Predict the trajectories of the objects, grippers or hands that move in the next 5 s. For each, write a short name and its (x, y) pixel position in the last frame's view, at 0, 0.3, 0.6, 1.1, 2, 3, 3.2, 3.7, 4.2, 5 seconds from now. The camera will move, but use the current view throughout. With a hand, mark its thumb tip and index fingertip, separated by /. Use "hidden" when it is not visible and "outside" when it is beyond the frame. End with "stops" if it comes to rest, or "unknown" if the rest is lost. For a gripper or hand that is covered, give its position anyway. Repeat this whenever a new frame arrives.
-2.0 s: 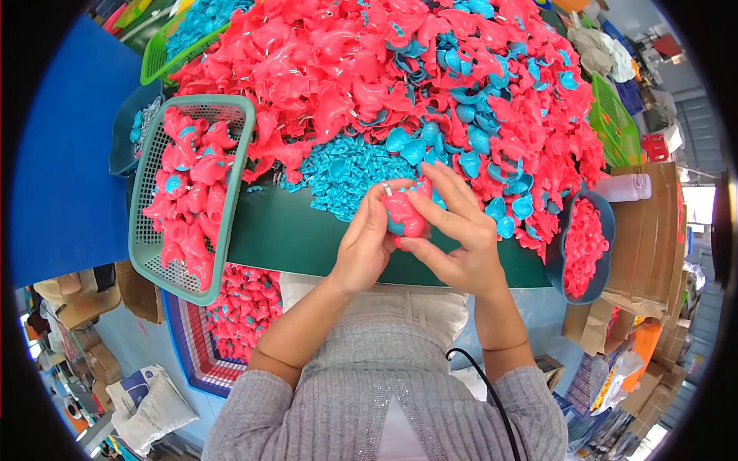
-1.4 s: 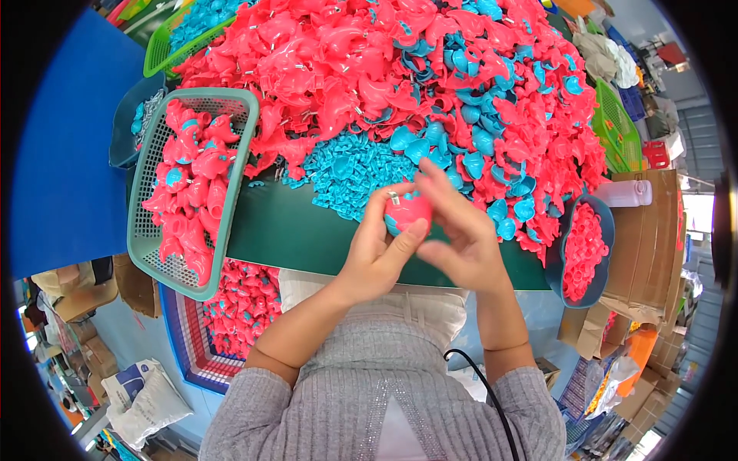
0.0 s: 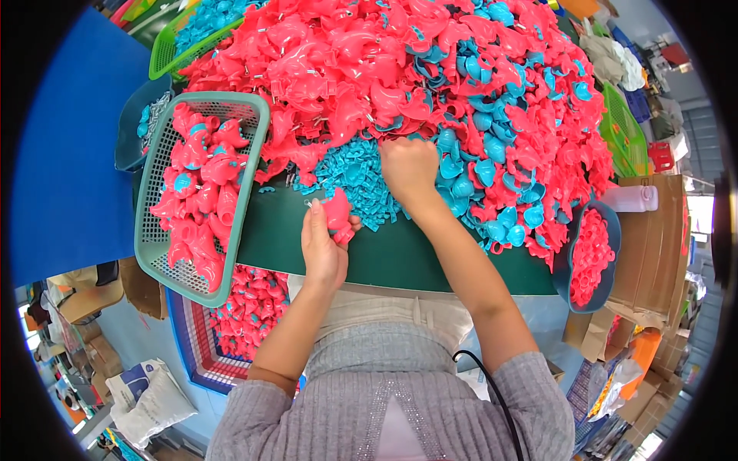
pink and blue plastic toy: (338, 214) (339, 190) (340, 165) (370, 165) hidden hidden hidden hidden hidden hidden
small pink ring: hidden hidden (383, 163) (390, 191) hidden hidden hidden hidden hidden hidden
pink toy half with metal pin: hidden hidden hidden hidden hidden hidden hidden (347, 211) (365, 243) (370, 229)
left hand: (312, 203)/(336, 203) (309, 181)/(335, 179) (305, 159)/(336, 148) (333, 158)/(370, 150) (170, 202)/(204, 158) (347, 206)/(345, 198) (344, 204)/(341, 196) (347, 207)/(339, 175) (369, 239)/(371, 228) (376, 225)/(376, 215)
right hand: (384, 151)/(390, 153) (390, 149)/(392, 153) (383, 176)/(384, 171) (393, 203)/(403, 178) (423, 126)/(424, 109) (369, 116)/(371, 106) (362, 119)/(360, 104) (352, 195)/(339, 186) (395, 223)/(402, 218) (402, 212)/(403, 202)

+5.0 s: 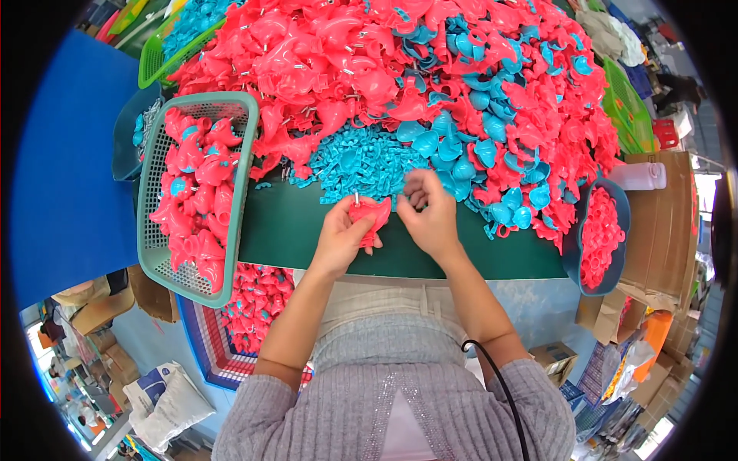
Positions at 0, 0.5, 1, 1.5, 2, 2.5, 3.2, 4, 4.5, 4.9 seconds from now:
pink toy half with metal pin: (369, 219) (381, 229) (381, 231) (340, 211) (378, 195) (384, 199) (397, 197) (398, 199) (399, 199) (393, 197)
small blue plastic insert: hidden (387, 208) (387, 213) (339, 195) (377, 171) (386, 175) (393, 178) stops
blue ribbed plastic shell: (426, 144) (426, 144) (426, 144) (426, 143) (394, 192) (393, 198) (386, 200) stops
left hand: (375, 214)/(375, 205) (389, 220)/(391, 206) (389, 223)/(392, 212) (346, 206)/(343, 194) (363, 176)/(378, 168) (354, 176)/(388, 168) (356, 178)/(395, 171) (359, 178)/(400, 171) (342, 182)/(399, 174) (343, 184)/(396, 174)
right hand: (401, 200)/(401, 189) (396, 217)/(394, 210) (395, 221)/(389, 211) (418, 149)/(432, 147) (404, 207)/(404, 198) (405, 220)/(406, 212) (399, 220)/(398, 210) (404, 220)/(406, 217) stops

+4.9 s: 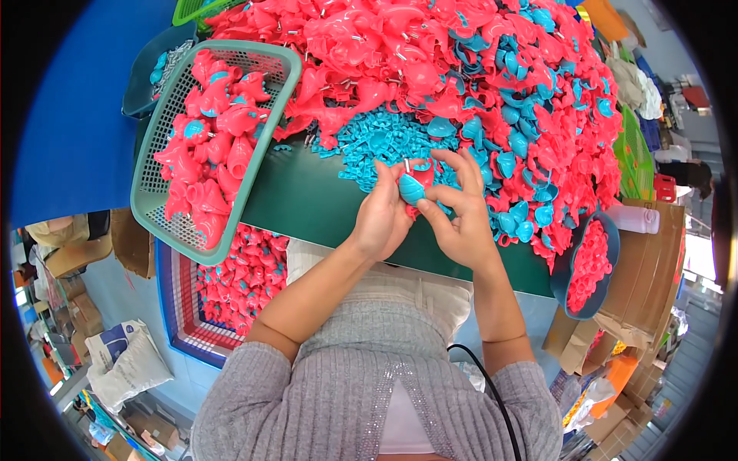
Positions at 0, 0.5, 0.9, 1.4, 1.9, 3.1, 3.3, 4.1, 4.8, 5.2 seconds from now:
pink toy half with metal pin: (419, 184) (400, 185) (386, 197) (391, 191) (397, 176) (424, 206) (422, 205) (422, 215) (399, 212) (341, 174)
small blue plastic insert: (421, 167) (399, 166) (384, 179) (390, 175) (391, 154) hidden hidden hidden hidden hidden
blue ribbed plastic shell: (411, 189) (389, 195) (375, 205) (380, 200) (385, 186) (423, 221) (413, 212) (411, 221) (355, 175) (331, 157)
pink toy half: hidden (449, 103) (449, 103) (451, 98) (433, 187) (442, 210) (440, 208) (439, 214) (412, 209) hidden
left hand: (374, 161)/(425, 163) (383, 173)/(401, 165) (366, 183)/(390, 176) (370, 178)/(393, 171) (368, 160)/(398, 147) (391, 176)/(438, 180) (413, 199)/(433, 182) (443, 238)/(438, 192) (386, 190)/(397, 194) (314, 160)/(343, 159)
right hand: (424, 207)/(426, 203) (434, 178)/(439, 167) (434, 124)/(447, 96) (448, 122)/(450, 97) (431, 204)/(438, 161) (424, 247)/(440, 191) (421, 247)/(436, 193) (430, 249)/(440, 198) (416, 182)/(413, 186) (445, 133)/(450, 124)

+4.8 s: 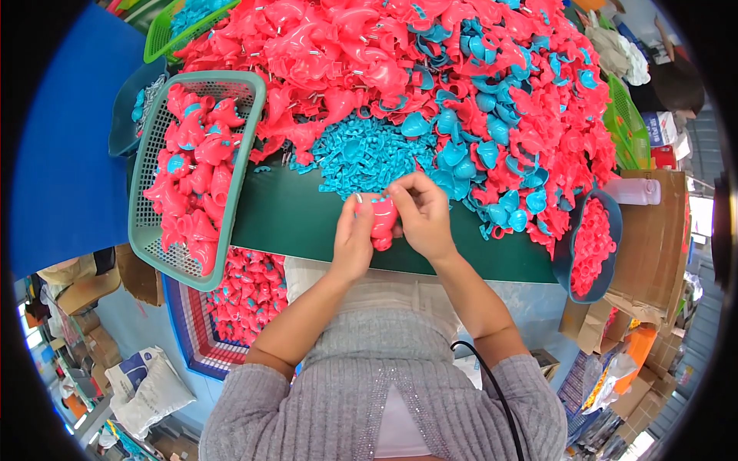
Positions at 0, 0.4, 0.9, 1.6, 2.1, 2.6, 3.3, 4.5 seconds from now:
pink toy half with metal pin: (379, 219) (320, 188) (345, 202) (345, 208) (337, 210) (339, 206) (420, 184) (270, 171)
blue ribbed plastic shell: (328, 191) (306, 174) hidden hidden hidden hidden (408, 200) hidden
small pink ring: (497, 233) (497, 233) (497, 233) (497, 233) (497, 233) (497, 233) (479, 233) (288, 193)
blue ribbed plastic shell: (415, 124) (412, 126) (400, 132) stops
left hand: (363, 199)/(376, 201) (291, 179)/(320, 173) (331, 192)/(341, 187) (333, 198)/(334, 192) (322, 200)/(328, 194) (323, 197)/(330, 190) (395, 163)/(426, 168) (252, 159)/(261, 153)
right hand: (393, 187)/(391, 191) (420, 132)/(423, 122) (438, 128)/(437, 120) (498, 256)/(519, 234) (570, 312)/(592, 304) (592, 283)/(611, 281) (473, 247)/(482, 240) (429, 204)/(432, 187)

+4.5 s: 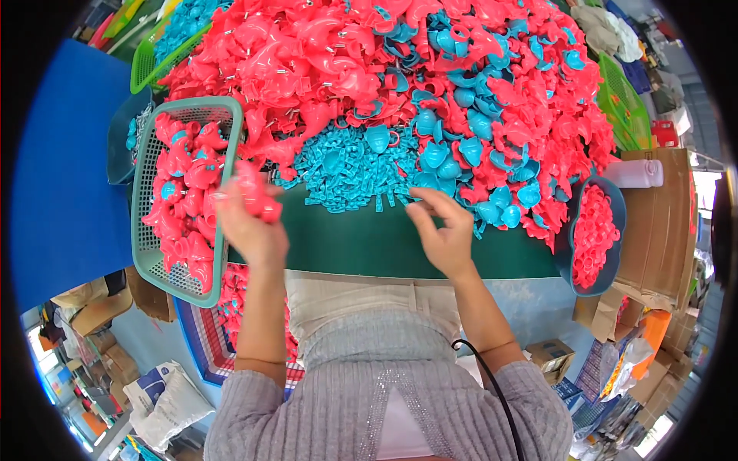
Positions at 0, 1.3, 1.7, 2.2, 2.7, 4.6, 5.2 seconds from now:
pink toy half with metal pin: hidden (343, 214) (364, 219) (362, 232) (339, 205) (383, 199) (354, 211)
small blue plastic insert: hidden hidden (364, 199) (365, 213) hidden (382, 187) (353, 192)
blue ribbed plastic shell: (377, 138) (377, 138) (377, 138) (377, 138) (359, 158) (368, 212) (340, 216)
left hand: (232, 182)/(241, 175) (342, 204)/(349, 197) (371, 206)/(375, 204) (371, 224)/(376, 215) (338, 192)/(345, 186) (344, 185)/(386, 182) (319, 193)/(363, 189)
right hand: (412, 209)/(414, 191) (389, 195)/(386, 185) (379, 206)/(372, 193) (371, 223)/(363, 210) (363, 179)/(364, 170) (379, 226)/(384, 220) (445, 142)/(462, 119)

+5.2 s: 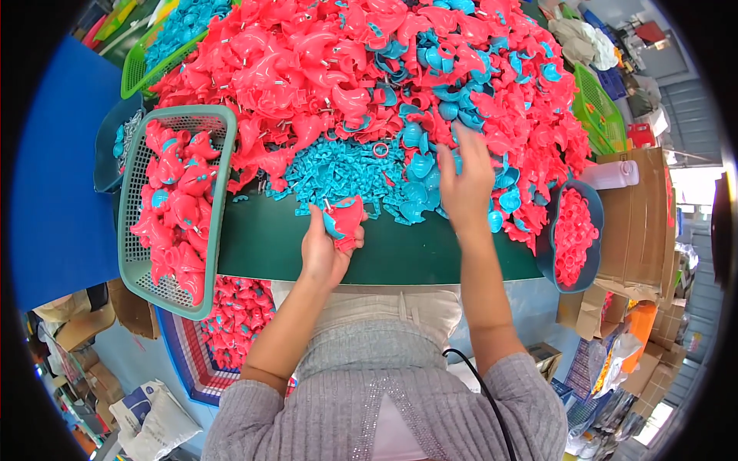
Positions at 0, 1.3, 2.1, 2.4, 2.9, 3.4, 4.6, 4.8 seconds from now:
pink toy half with metal pin: (346, 221) (332, 211) (346, 215) (363, 211) (366, 215) (363, 232) (371, 230) (368, 225)
small blue plastic insert: (345, 203) hidden (339, 196) (360, 193) (365, 195) hidden hidden hidden
blue ribbed plastic shell: (332, 226) (310, 213) (334, 216) (343, 217) (353, 224) (357, 233) (367, 238) (358, 233)
pink toy half: hidden (411, 159) (428, 145) stops
pink toy half: hidden hidden (466, 119) (403, 201) (405, 195) (375, 234) (382, 227) (378, 221)
left hand: (312, 203)/(354, 200) (329, 197)/(335, 190) (338, 200)/(345, 193) (377, 205)/(367, 190) (333, 195)/(369, 191) (323, 196)/(376, 197) (350, 203)/(381, 203) (392, 232)/(382, 205)
right hand: (433, 154)/(449, 132) (415, 159)/(423, 149) (477, 147)/(473, 134) (405, 202)/(388, 183) (397, 214)/(407, 179) (375, 267)/(369, 217) (379, 267)/(378, 213) (381, 267)/(379, 221)

